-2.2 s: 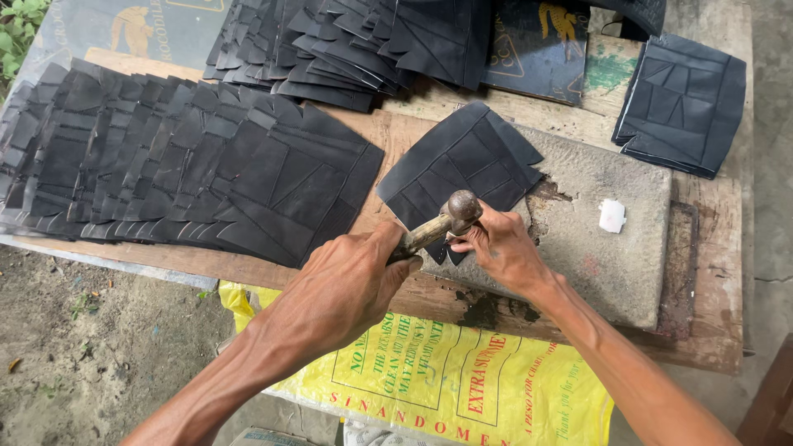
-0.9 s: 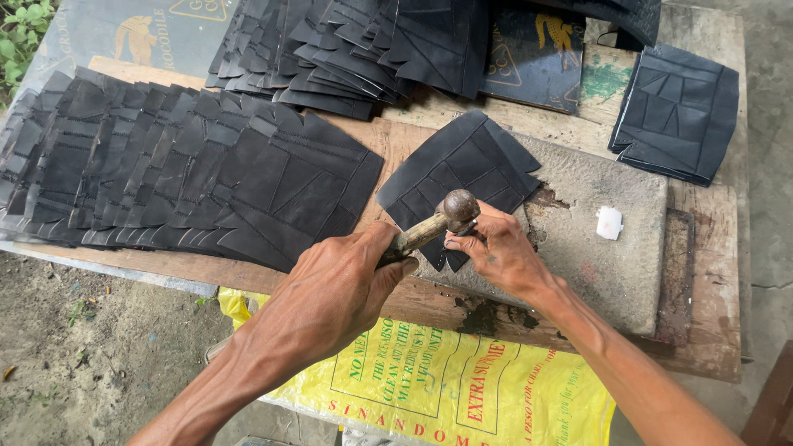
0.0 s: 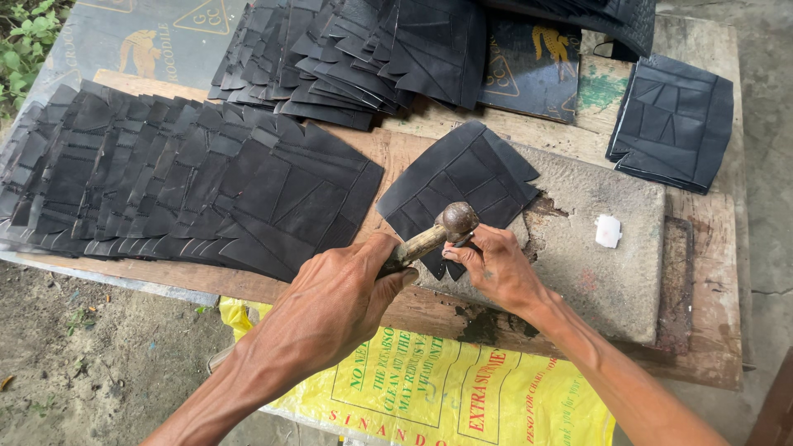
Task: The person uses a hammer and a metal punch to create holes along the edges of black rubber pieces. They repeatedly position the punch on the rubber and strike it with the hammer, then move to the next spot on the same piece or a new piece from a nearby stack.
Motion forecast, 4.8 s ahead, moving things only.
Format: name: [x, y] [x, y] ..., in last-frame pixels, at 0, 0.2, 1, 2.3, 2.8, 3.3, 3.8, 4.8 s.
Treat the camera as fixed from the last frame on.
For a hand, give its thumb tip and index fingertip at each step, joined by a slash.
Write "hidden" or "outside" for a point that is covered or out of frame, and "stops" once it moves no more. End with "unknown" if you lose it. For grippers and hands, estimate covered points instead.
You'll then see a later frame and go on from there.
ball-peen hammer with wooden handle: [419, 247] [421, 247] [465, 237] [394, 248] [390, 249] [384, 227] [389, 227] [459, 235]
thin metal punch: [460, 245] [462, 245] hidden [503, 258] [503, 257] [468, 246] stops
left hand: [406, 276]/[383, 277] [409, 278]/[387, 273] [457, 266]/[438, 234] [393, 276]/[376, 281] [389, 275]/[376, 279] [383, 253]/[358, 262] [386, 254]/[359, 263] [458, 263]/[442, 243]
right hand: [449, 249]/[450, 247] [453, 246]/[448, 243] [450, 272]/[446, 255] [492, 258]/[484, 267] [502, 250]/[492, 256] [457, 247]/[453, 248] [466, 248]/[453, 253] [465, 257]/[456, 256]

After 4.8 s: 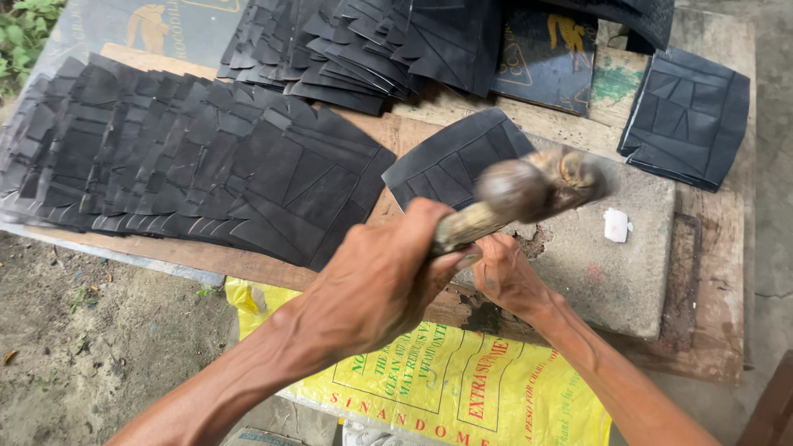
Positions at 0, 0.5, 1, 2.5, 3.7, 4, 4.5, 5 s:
ball-peen hammer with wooden handle: [471, 223] [424, 233] [422, 233] [443, 235] [457, 223] [423, 221] [407, 207] [411, 209]
left hand: [469, 251]/[453, 231] [414, 259]/[386, 259] [409, 261]/[382, 265] [425, 264]/[398, 261] [454, 247]/[440, 227] [411, 254]/[395, 257] [395, 241]/[372, 248] [398, 245]/[373, 252]
right hand: [470, 248]/[460, 247] [464, 234]/[457, 234] [462, 237]/[456, 234] [463, 242]/[460, 241] [466, 243]/[468, 255] [464, 230]/[465, 228] stops

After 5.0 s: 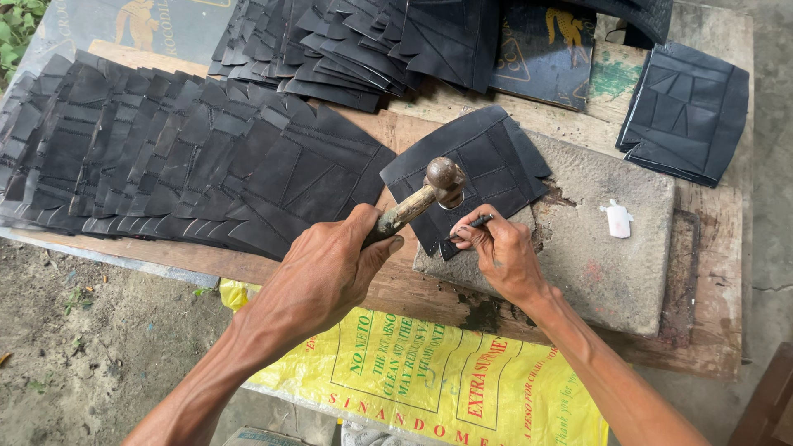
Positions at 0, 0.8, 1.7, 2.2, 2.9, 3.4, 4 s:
ball-peen hammer with wooden handle: [406, 208] [479, 205] [375, 200] [382, 114] [416, 99] [419, 122] [417, 228]
thin metal punch: [470, 228] hidden [550, 170] [530, 234] [471, 229] [468, 234] [466, 235]
black patterned rubber piece: [467, 176] [467, 176] [464, 183] [422, 186] [441, 167] [442, 159] [442, 159]
left hand: [394, 245]/[369, 252] [467, 240]/[449, 215] [398, 221]/[383, 223] [365, 144]/[359, 126] [391, 128]/[388, 110] [413, 150]/[381, 167] [411, 255]/[391, 249]
right hand: [464, 224]/[462, 227] [463, 239]/[458, 228] [545, 167]/[543, 168] [530, 232]/[519, 232] [463, 230]/[460, 236] [464, 233]/[461, 238] [460, 237]/[458, 237]

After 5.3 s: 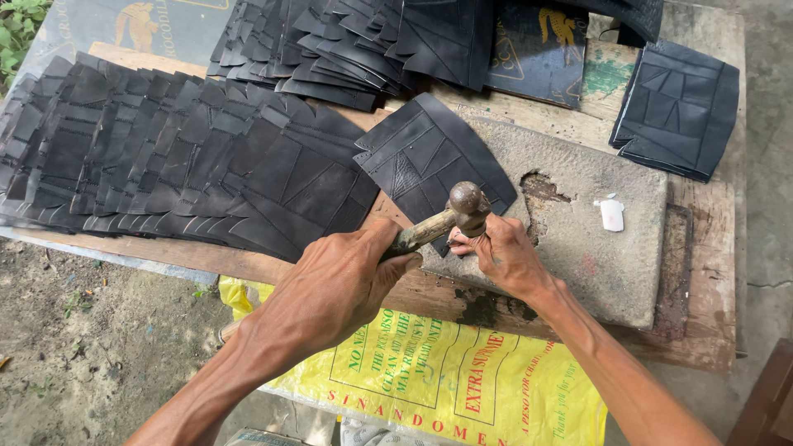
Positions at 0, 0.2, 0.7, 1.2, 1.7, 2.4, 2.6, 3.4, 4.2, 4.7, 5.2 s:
ball-peen hammer with wooden handle: [425, 232] [424, 231] [460, 208] [435, 224] [427, 221] [440, 225] [437, 223] [443, 222] [416, 226] [409, 234] [419, 216]
thin metal punch: [465, 239] [464, 240] [466, 237] [469, 233] [469, 230] [471, 231] [472, 232] [465, 234] [505, 232] [470, 239] [465, 238]
left hand: [409, 262]/[378, 265] [411, 260]/[380, 259] [449, 256]/[434, 221] [419, 250]/[388, 253] [412, 250]/[387, 249] [432, 239]/[406, 240] [420, 250]/[390, 251] [430, 249]/[396, 248] [400, 258]/[376, 257] [390, 258]/[372, 259] [399, 251]/[385, 243]
right hand: [467, 229]/[457, 232] [464, 230]/[457, 232] [467, 237]/[457, 229] [460, 227]/[459, 225] [464, 224]/[460, 223] [458, 236]/[463, 242] [464, 225]/[464, 223] [463, 227]/[462, 230] [498, 225]/[497, 229] [462, 237]/[462, 239] [459, 234]/[456, 241]

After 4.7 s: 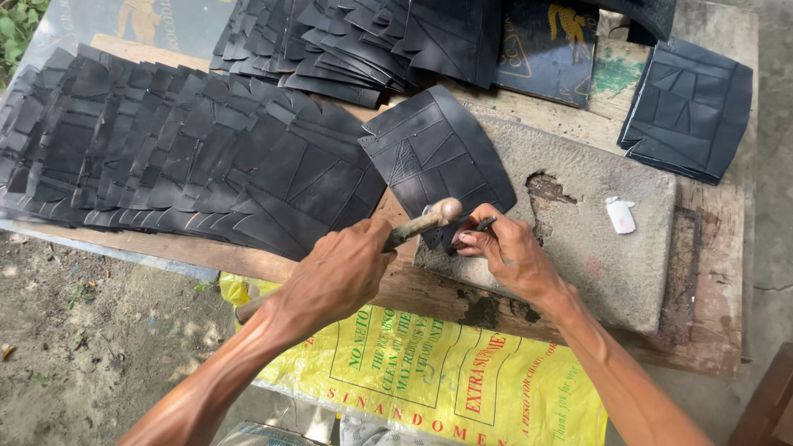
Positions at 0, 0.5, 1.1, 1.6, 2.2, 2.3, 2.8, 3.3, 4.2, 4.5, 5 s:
ball-peen hammer with wooden handle: [411, 228] [422, 210] [449, 223] [403, 227] [395, 185] [393, 187] [406, 198] [463, 212] [439, 219] [468, 206] [435, 217]
left hand: [392, 252]/[374, 253] [401, 246]/[387, 238] [451, 266]/[433, 223] [388, 255]/[369, 261] [386, 222]/[368, 220] [392, 220]/[367, 219] [405, 230]/[372, 231] [476, 241]/[452, 207] [421, 248]/[388, 253] [444, 249]/[420, 223] [420, 249]/[385, 255]
right hand: [466, 231]/[465, 234] [463, 228]/[460, 235] [457, 241]/[457, 236] [455, 231]/[460, 236] [461, 224]/[457, 228] [459, 225]/[460, 229] [459, 224]/[458, 228] [461, 241]/[462, 227] [464, 221]/[459, 222] [462, 228]/[462, 231] [460, 221]/[456, 219]

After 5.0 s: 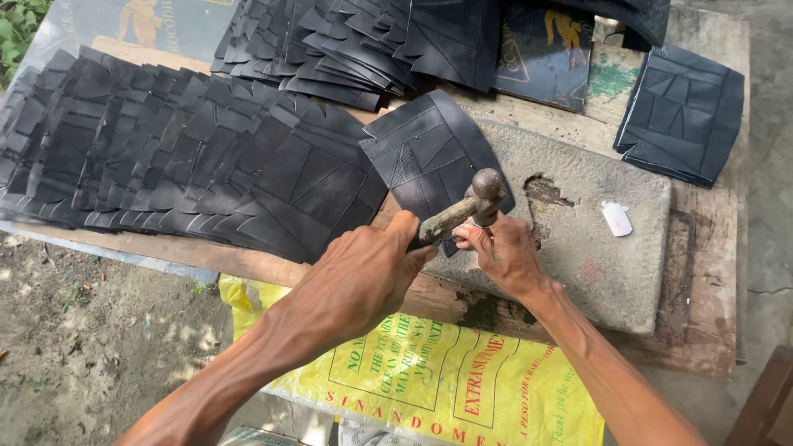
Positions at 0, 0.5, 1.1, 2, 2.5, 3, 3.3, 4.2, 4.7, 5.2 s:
ball-peen hammer with wooden handle: [444, 222] [439, 221] [482, 194] [359, 252] [345, 272] [349, 268] [369, 261] [229, 227] [385, 195] [364, 189]
thin metal punch: [472, 232] [475, 231] [490, 219] [511, 202] [562, 190] [749, 173] [732, 155] outside [532, 208] [562, 240]
black patterned rubber piece: [436, 166] [436, 166] [436, 166] [443, 165] [523, 161] [711, 110] [729, 88] stops
black patterned rubber piece: [306, 176] [306, 176] [306, 176] [306, 176] [306, 176] [306, 176] [306, 176] [482, 169] [486, 239] [471, 195]
left hand: [428, 252]/[393, 258] [422, 249]/[391, 250] [460, 244]/[449, 211] [352, 271]/[344, 245] [343, 274]/[331, 257] [352, 266]/[341, 247] [360, 287]/[347, 264] [293, 227]/[276, 248] [425, 228]/[400, 222] [413, 205]/[388, 205]
right hand: [465, 226]/[461, 224] [468, 222]/[463, 221] [469, 231]/[469, 228] [501, 204]/[506, 195] [544, 192]/[557, 181] [729, 160]/[750, 147] [668, 131]/[682, 121] [523, 54]/[517, 45] [556, 177]/[531, 188] [543, 251]/[558, 234]

